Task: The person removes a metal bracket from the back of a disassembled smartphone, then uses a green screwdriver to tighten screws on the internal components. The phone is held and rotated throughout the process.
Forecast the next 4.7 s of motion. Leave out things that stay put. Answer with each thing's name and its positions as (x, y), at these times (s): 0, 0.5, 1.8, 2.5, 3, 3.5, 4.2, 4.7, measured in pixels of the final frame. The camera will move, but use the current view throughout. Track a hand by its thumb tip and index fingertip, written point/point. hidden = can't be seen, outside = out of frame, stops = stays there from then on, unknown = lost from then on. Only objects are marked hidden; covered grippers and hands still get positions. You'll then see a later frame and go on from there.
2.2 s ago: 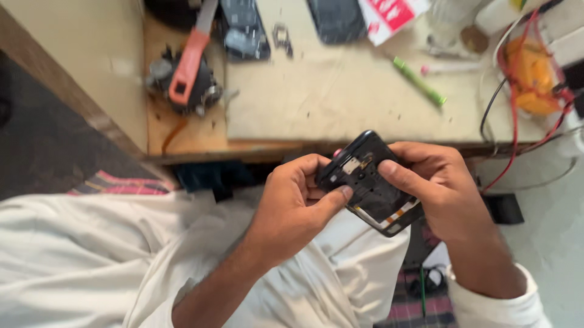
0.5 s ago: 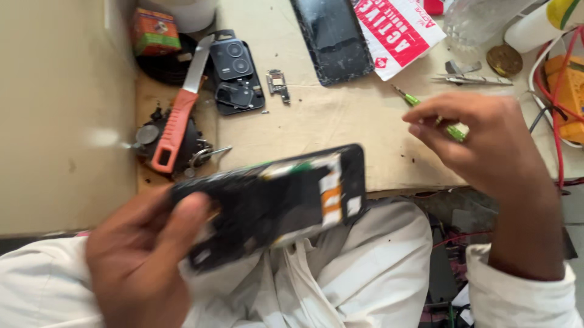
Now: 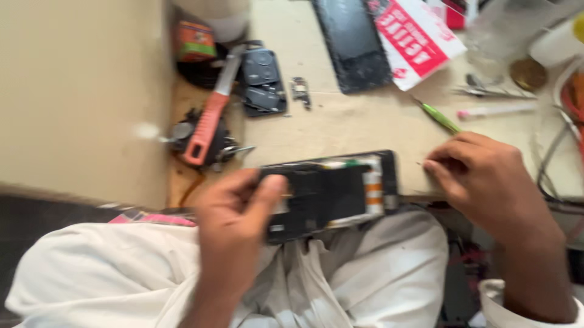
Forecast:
black disassembled smartphone: (324, 196) (332, 185) (349, 158) (349, 155) (346, 150) (354, 157) stops
green screwdriver: (442, 118) (442, 118) (442, 118) (442, 118) (442, 118) (442, 118) (423, 155) (400, 156)
left hand: (275, 182)/(280, 183) (282, 170)/(290, 173) (327, 189)/(313, 154) (318, 199)/(327, 179) (314, 197)/(319, 180) (317, 196)/(323, 180) (318, 202)/(325, 185) (321, 202)/(326, 186)
right hand: (427, 168)/(430, 162) (439, 170)/(438, 158) (325, 92)/(326, 86) (348, 182)/(347, 169) (348, 185)/(345, 162) (471, 147)/(485, 123) (504, 163)/(510, 143) (471, 162)/(478, 143)

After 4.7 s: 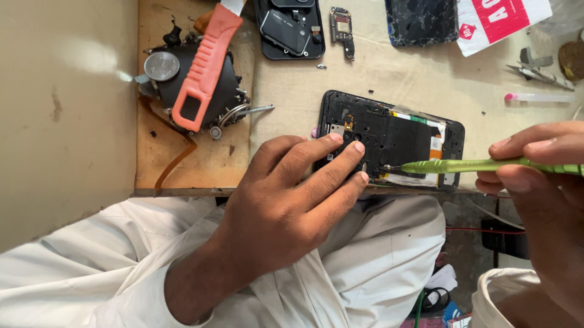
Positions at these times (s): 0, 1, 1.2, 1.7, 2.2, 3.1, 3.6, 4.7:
green screwdriver: (488, 166) (482, 176) (470, 182) (465, 162) (461, 175) (462, 170) (469, 164) (480, 165)
left hand: (347, 192)/(357, 175) (344, 190)/(360, 175) (344, 179)/(358, 156) (346, 181)/(353, 147) (337, 195)/(343, 179) (338, 195)/(345, 175) (335, 194)/(346, 176) (336, 188)/(348, 172)
right hand: (518, 165)/(537, 148) (475, 182)/(494, 166) (448, 178)/(472, 168) (429, 175)/(466, 138) (429, 184)/(487, 159) (436, 177)/(473, 173) (439, 170)/(498, 149) (459, 174)/(518, 157)

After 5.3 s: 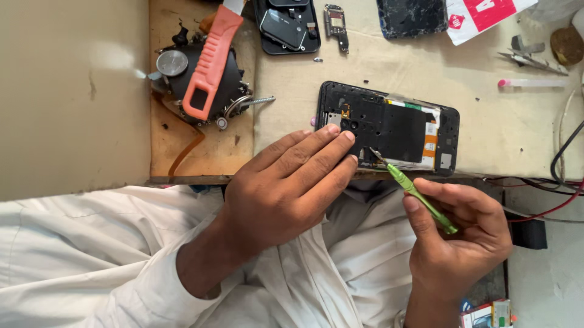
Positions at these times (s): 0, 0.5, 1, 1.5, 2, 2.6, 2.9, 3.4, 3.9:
green screwdriver: (418, 194) (421, 193) (402, 195) (469, 156) (461, 70) outside outside outside outside
left hand: (333, 171)/(349, 157) (330, 174)/(347, 160) (364, 179)/(354, 156) (320, 137)/(316, 125) (304, 126)/(300, 103) stops
right hand: (412, 194)/(445, 188) (420, 195)/(451, 185) (415, 203)/(434, 192) (454, 161)/(504, 151) (462, 88)/(504, 50) outside outside outside outside

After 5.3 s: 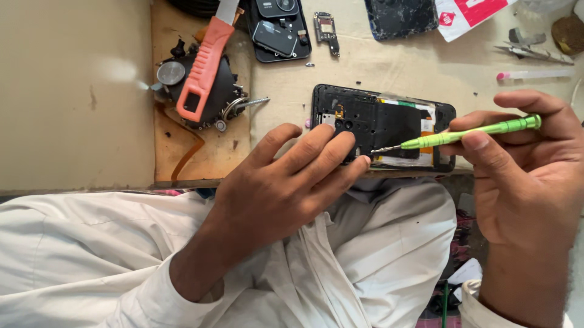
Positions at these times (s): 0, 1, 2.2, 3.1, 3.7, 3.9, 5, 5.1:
green screwdriver: (461, 136) (457, 150) (414, 143) (385, 150) (370, 153) (382, 153) (547, 106) (548, 104)
left hand: (333, 178)/(358, 154) (337, 182)/(358, 154) (338, 188)/(357, 161) (327, 189)/(352, 158) (333, 183)/(350, 156) (325, 186)/(351, 160) (319, 167)/(337, 147) (320, 168)/(338, 146)
right hand: (476, 133)/(503, 103) (429, 155)/(469, 128) (411, 163)/(438, 145) (423, 163)/(427, 144) (421, 156)/(429, 153) (408, 158)/(426, 151) (551, 104)/(540, 102) (551, 100)/(539, 101)

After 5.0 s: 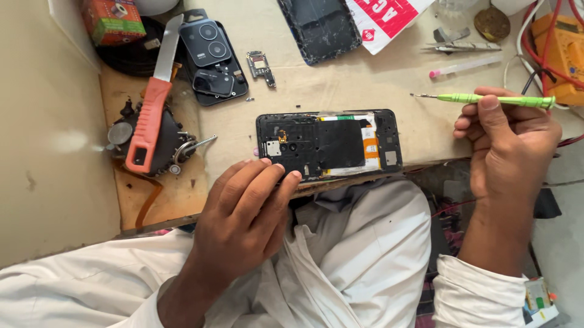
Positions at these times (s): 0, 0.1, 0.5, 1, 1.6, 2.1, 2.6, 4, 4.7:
green screwdriver: (485, 99) (485, 98) (492, 96) (414, 158) (392, 158) stops
left hand: (283, 195)/(293, 175) (284, 196)/(294, 174) (286, 195)/(294, 173) (286, 194)/(295, 169) (287, 189)/(293, 169) (294, 186)/(294, 168) (306, 182)/(296, 169) stops
right hand: (488, 98)/(480, 96) (487, 94)/(478, 96) (492, 94)/(484, 93) (415, 159)/(404, 152) (389, 159)/(381, 150) (391, 159)/(382, 151) (392, 156)/(383, 149) (391, 170)/(385, 159) (388, 164)/(384, 156)

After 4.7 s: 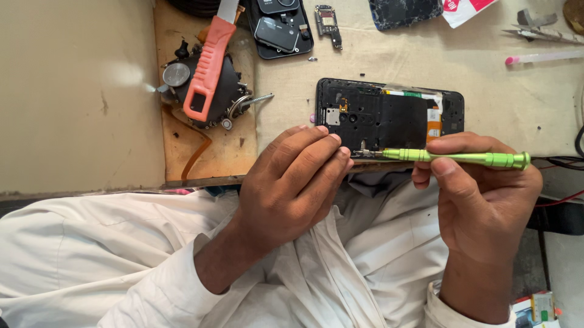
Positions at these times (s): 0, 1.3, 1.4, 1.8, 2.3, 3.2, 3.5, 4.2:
green screwdriver: (447, 158) (451, 163) (451, 162) (451, 157) (435, 137) (372, 152) hidden hidden
left hand: (351, 163)/(345, 151) (344, 162)/(346, 149) (344, 162)/(347, 149) (344, 164)/(346, 148) (368, 159)/(359, 145) (328, 180)/(336, 154) (324, 183)/(333, 154) (319, 183)/(330, 156)
right hand: (440, 161)/(436, 151) (434, 160)/(437, 145) (433, 161)/(438, 146) (421, 152)/(430, 136) (382, 128)/(426, 112) (422, 175)/(438, 152) (392, 161)/(400, 157) (382, 131)/(363, 146)

